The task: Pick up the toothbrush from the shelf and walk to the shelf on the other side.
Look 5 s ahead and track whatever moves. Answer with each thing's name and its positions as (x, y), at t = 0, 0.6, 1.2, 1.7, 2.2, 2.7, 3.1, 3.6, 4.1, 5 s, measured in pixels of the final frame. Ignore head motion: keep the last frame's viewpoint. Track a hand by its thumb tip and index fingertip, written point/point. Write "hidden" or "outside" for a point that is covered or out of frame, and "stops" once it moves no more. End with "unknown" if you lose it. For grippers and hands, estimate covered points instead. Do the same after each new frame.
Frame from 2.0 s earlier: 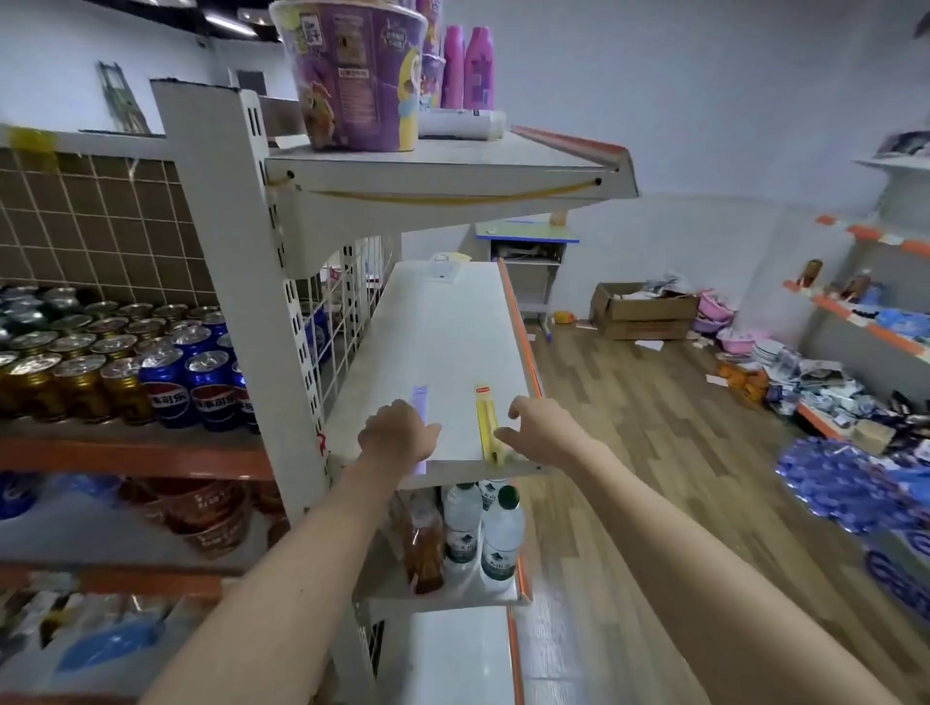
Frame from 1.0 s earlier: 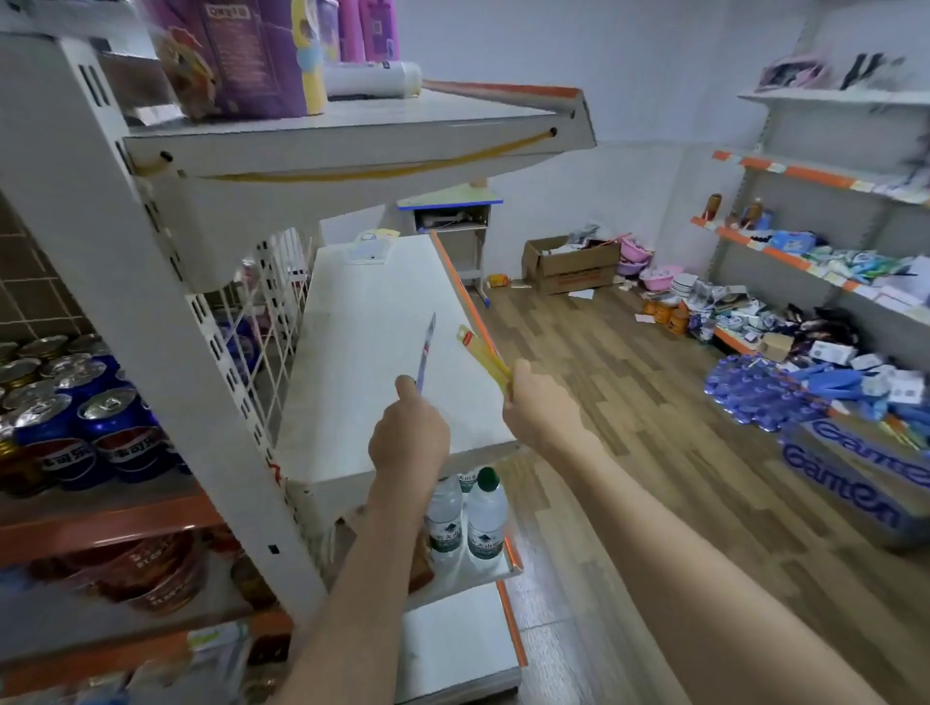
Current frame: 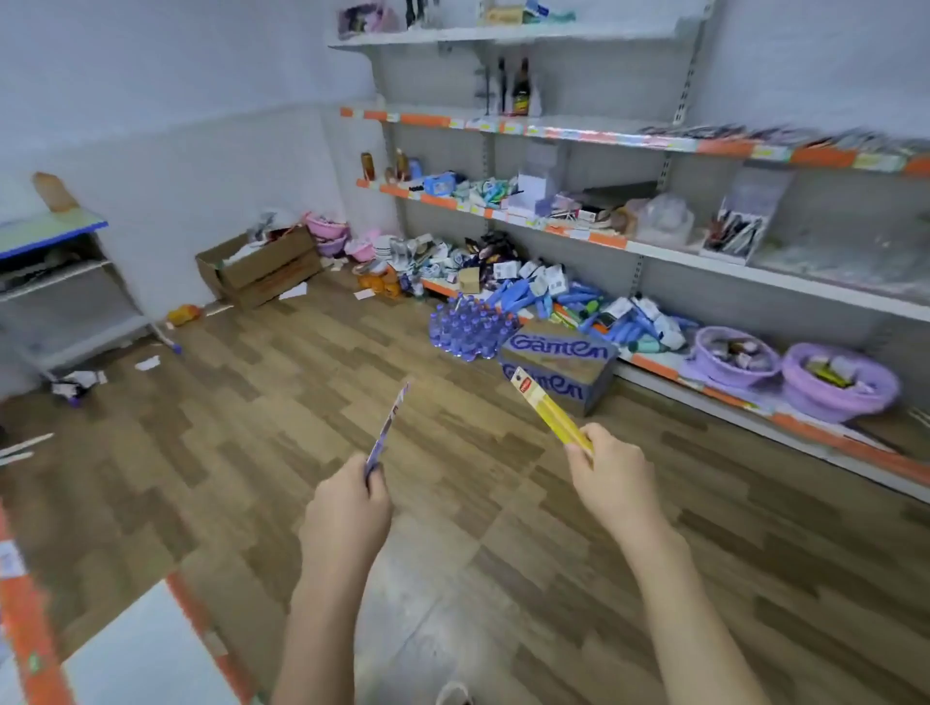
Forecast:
purple toothbrush pack: (385, 432) (526, 267) (649, 199) (694, 163) (776, 159) (884, 139) (906, 123) outside outside outside
yellow toothbrush pack: (552, 413) (647, 292) (777, 214) (812, 181) (908, 187) outside outside outside outside outside
left hand: (366, 464)/(365, 494) (514, 282)/(510, 293) (642, 214)/(639, 225) (690, 170)/(687, 181) (771, 163)/(764, 170) (879, 145)/(875, 151) (906, 129)/(904, 132) outside outside outside
right hand: (573, 438)/(573, 441) (655, 314)/(653, 325) (784, 235)/(778, 242) (815, 196)/(812, 204) (901, 201)/(897, 205) outside outside outside outside outside

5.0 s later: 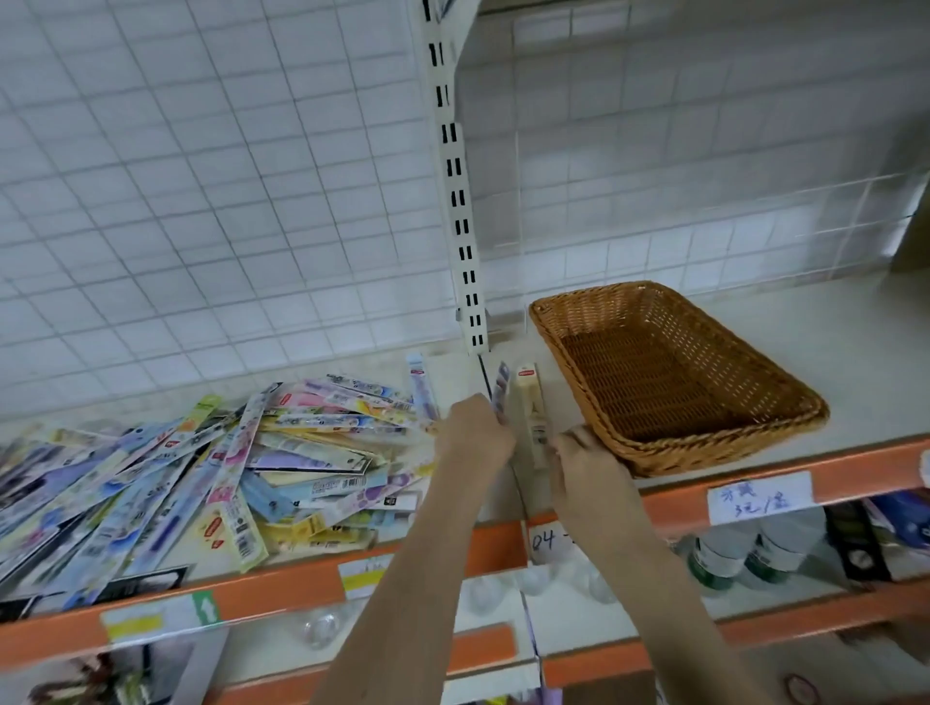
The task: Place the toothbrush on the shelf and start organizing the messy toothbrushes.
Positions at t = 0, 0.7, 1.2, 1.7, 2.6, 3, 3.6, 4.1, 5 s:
purple toothbrush pack: (500, 398) (499, 418) stops
bunch of toothbrush packs with pink floral pack: (241, 443) (241, 443) (241, 443) (239, 438) (254, 427) (247, 389) (231, 413) (188, 398) (126, 424)
bunch of toothbrush packs with orange-tipped pack: (371, 410) (371, 410) (371, 410) (350, 403) (412, 388) (409, 386) (414, 368) (397, 356) (311, 361)
left hand: (497, 410)/(490, 422) (354, 456)/(358, 468) (207, 470)/(214, 485) (207, 433)/(214, 451) (247, 445)/(228, 463) (217, 408)/(219, 413) (200, 387)/(200, 391) (171, 403)/(170, 384) (127, 438)/(102, 445)
right hand: (560, 477)/(549, 461) (507, 446)/(505, 436) (396, 412)/(403, 423) (365, 404)/(383, 406) (392, 399)/(399, 391) (393, 390)/(408, 350) (399, 394)/(430, 383) (419, 368)/(423, 377) (319, 370)/(332, 372)

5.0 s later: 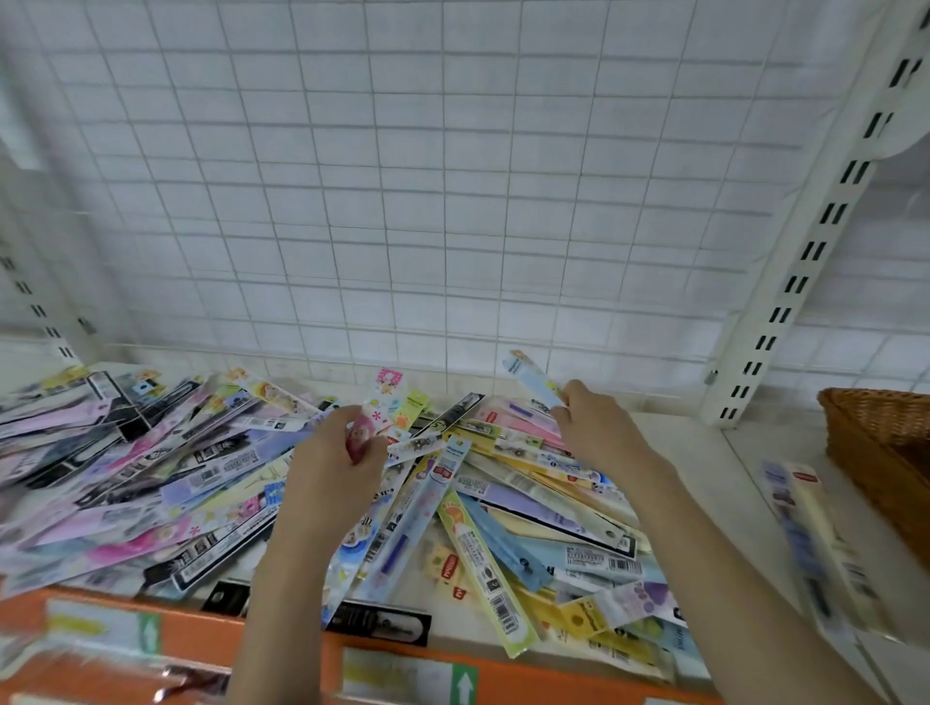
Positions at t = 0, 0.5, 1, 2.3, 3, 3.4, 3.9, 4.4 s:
bunch of toothbrush packs with pink floral pack: (372, 414) (388, 432) (405, 407) (427, 443) (430, 404) (420, 401) (380, 400) (392, 411)
bunch of toothbrush packs with orange-tipped pack: (541, 387) (562, 406) (573, 414) (575, 420) (599, 403) (603, 392) (557, 391) (544, 406)
left hand: (377, 434)/(371, 442) (389, 464)/(364, 476) (400, 424)/(377, 450) (421, 464)/(409, 483) (421, 419)/(419, 449) (433, 404)/(415, 445) (379, 410)/(369, 421) (391, 418)/(376, 429)
right hand: (556, 403)/(567, 408) (558, 422)/(586, 427) (569, 427)/(595, 448) (579, 448)/(594, 458) (607, 430)/(615, 448) (594, 409)/(626, 438) (573, 409)/(579, 400) (553, 424)/(565, 429)

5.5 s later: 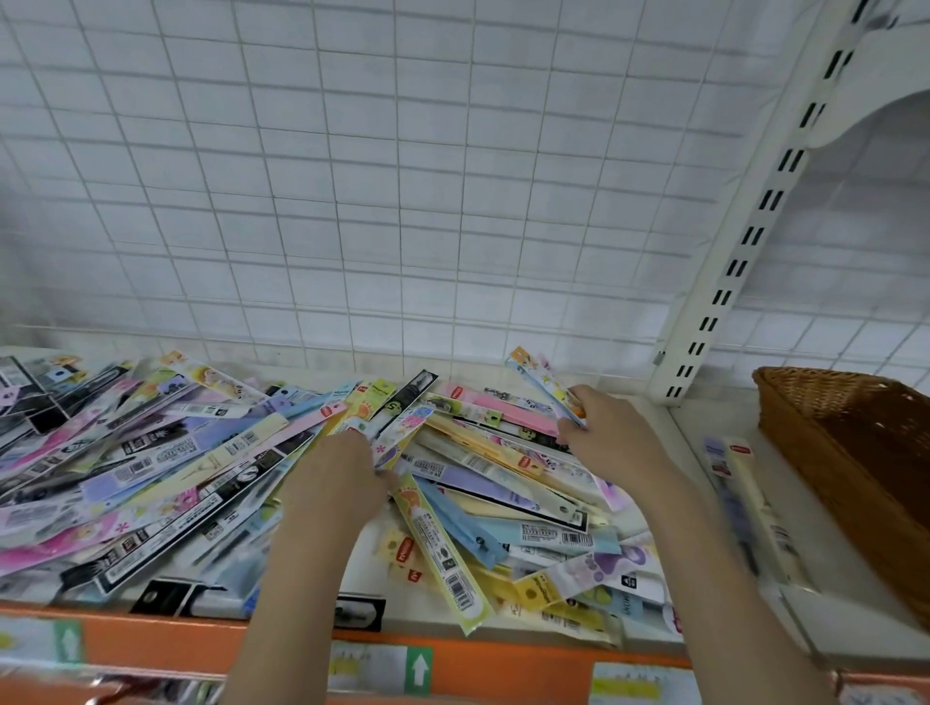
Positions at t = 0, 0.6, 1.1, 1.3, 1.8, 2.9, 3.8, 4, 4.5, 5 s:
bunch of toothbrush packs with pink floral pack: (392, 436) (357, 389) (266, 394) (275, 411) (348, 460) (283, 390) (256, 383) (256, 390) (340, 402) (366, 402)
bunch of toothbrush packs with orange-tipped pack: (552, 390) (521, 393) (400, 463) (415, 457) (497, 424) (488, 419) (483, 414) (486, 414) (511, 411) (542, 405)
left hand: (392, 462)/(361, 472) (340, 409)/(321, 437) (261, 420)/(254, 453) (277, 424)/(250, 469) (356, 494)/(307, 495) (314, 407)/(288, 452) (268, 398)/(288, 407) (282, 388)/(296, 440) (325, 421)/(319, 439) (343, 425)/(331, 445)
right hand: (562, 417)/(561, 410) (514, 418)/(531, 418) (385, 520)/(437, 509) (428, 498)/(461, 495) (479, 449)/(517, 468) (477, 447)/(503, 465) (470, 443)/(502, 462) (475, 442)/(507, 460) (503, 434)/(530, 460) (542, 430)/(557, 456)

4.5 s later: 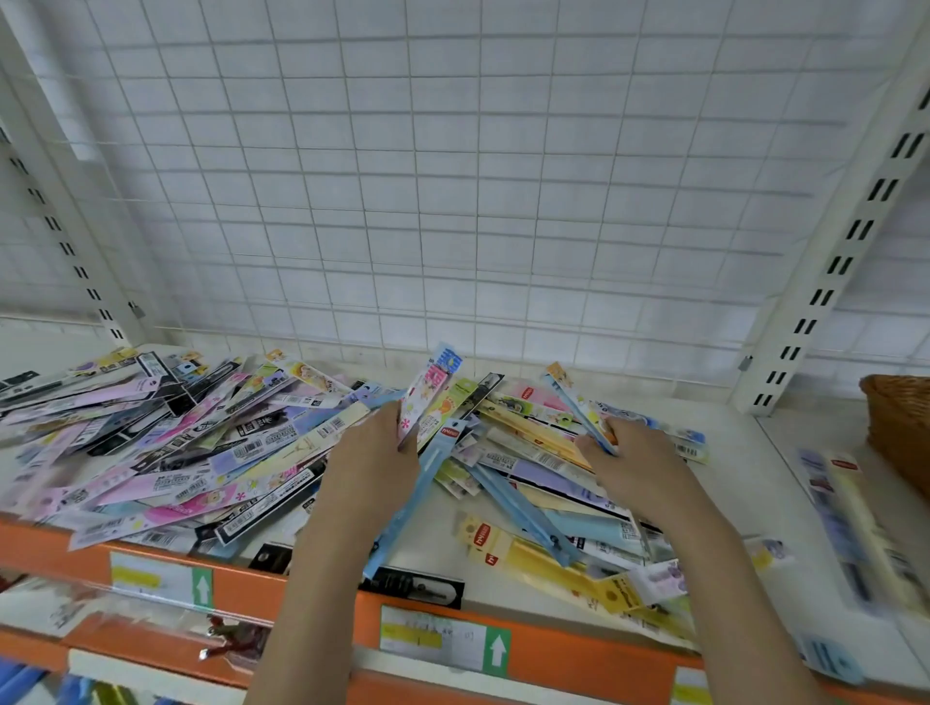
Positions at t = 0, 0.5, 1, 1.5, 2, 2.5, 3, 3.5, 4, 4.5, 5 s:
bunch of toothbrush packs with pink floral pack: (423, 395) (445, 398) (454, 371) (457, 378) (425, 364) (416, 373) (488, 354) (502, 360) (501, 315) (492, 317) (501, 360)
bunch of toothbrush packs with orange-tipped pack: (586, 411) (619, 406) (631, 418) (638, 420) (598, 380) (581, 383) (624, 380) (651, 373) (606, 383) (624, 371) (660, 379)
left hand: (410, 412)/(404, 429) (424, 418)/(413, 436) (467, 396)/(421, 405) (432, 400)/(423, 410) (421, 377)/(406, 415) (410, 390)/(398, 422) (473, 380)/(459, 393) (476, 394)/(475, 399) (492, 342)/(489, 366) (479, 348)/(476, 380) (516, 392)/(488, 410)
right hand: (577, 433)/(605, 460) (617, 431)/(635, 457) (631, 443)/(653, 471) (638, 446)/(659, 470) (608, 405)/(622, 419) (588, 421)/(607, 420) (635, 413)/(648, 420) (647, 396)/(672, 416) (611, 419)/(627, 415) (632, 406)/(638, 409) (663, 427)/(675, 428)

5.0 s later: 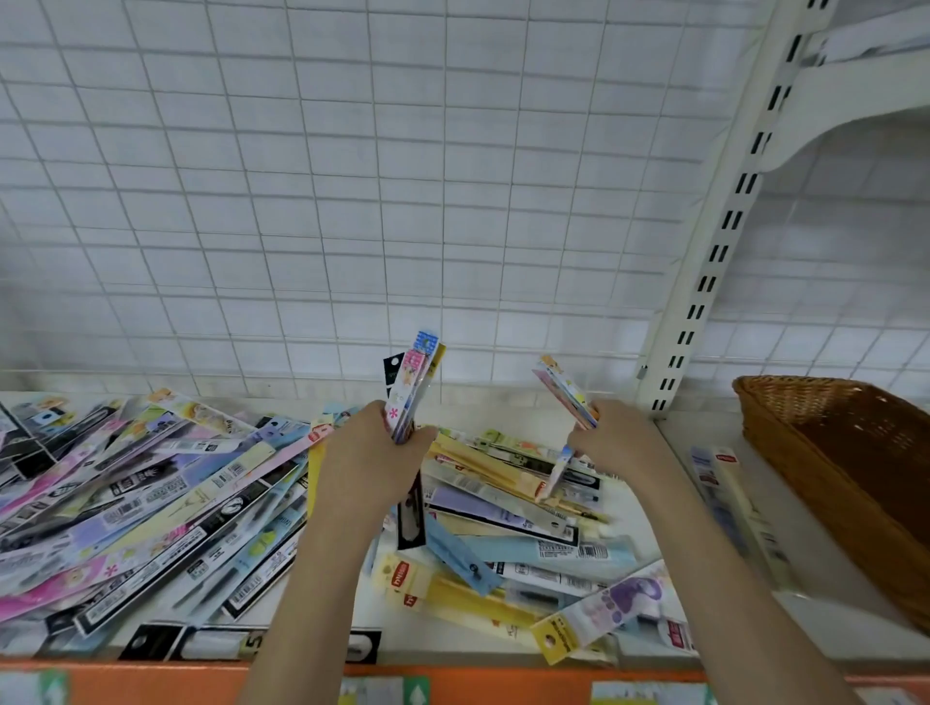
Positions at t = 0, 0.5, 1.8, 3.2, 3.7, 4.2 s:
bunch of toothbrush packs with pink floral pack: (410, 388) (349, 408) (338, 437) (299, 428) (307, 457) (336, 469)
bunch of toothbrush packs with orange-tipped pack: (568, 394) (535, 391) (487, 378) (476, 448) (491, 424) (510, 398)
left hand: (428, 419)/(397, 442) (351, 442)/(334, 473) (321, 478)/(307, 479) (296, 459)/(271, 479) (312, 489)/(274, 508) (344, 515)/(295, 517)
right hand: (573, 440)/(584, 439) (528, 421)/(563, 437) (473, 407)/(504, 428) (475, 491)/(507, 481) (505, 460)/(516, 475) (500, 432)/(527, 451)

